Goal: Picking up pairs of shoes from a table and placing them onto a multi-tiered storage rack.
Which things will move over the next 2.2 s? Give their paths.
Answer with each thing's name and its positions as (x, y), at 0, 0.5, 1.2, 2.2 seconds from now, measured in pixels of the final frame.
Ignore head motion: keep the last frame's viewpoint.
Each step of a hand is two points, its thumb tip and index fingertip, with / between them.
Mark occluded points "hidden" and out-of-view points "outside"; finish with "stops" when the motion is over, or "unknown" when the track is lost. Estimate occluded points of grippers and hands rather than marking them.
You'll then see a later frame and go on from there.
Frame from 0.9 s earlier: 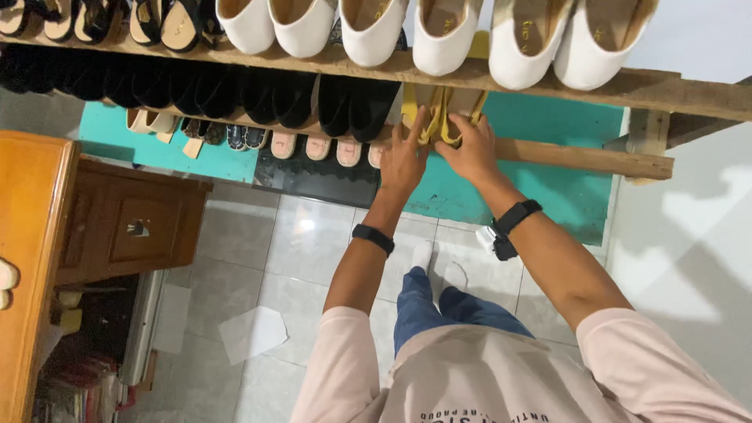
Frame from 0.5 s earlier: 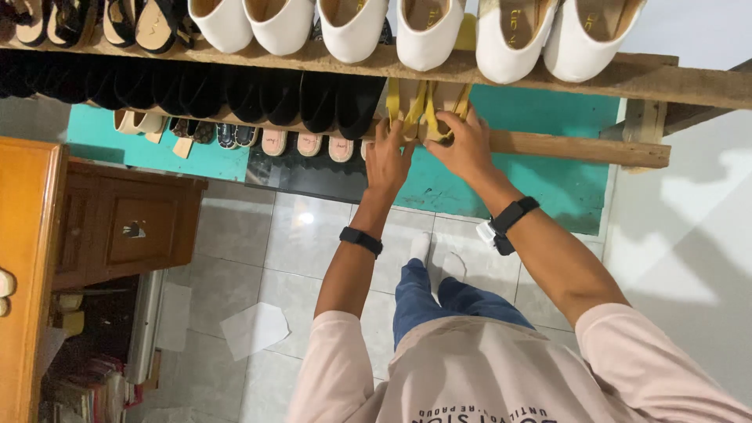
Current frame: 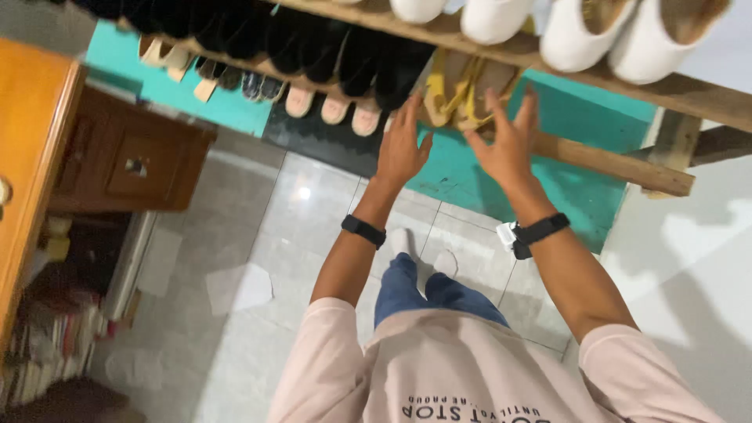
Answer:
left hand: (427, 134)/(416, 90) (180, 275)/(172, 266) (25, 415)/(26, 411) outside
right hand: (465, 134)/(485, 97) (349, 174)/(346, 175) (46, 260)/(50, 262) outside

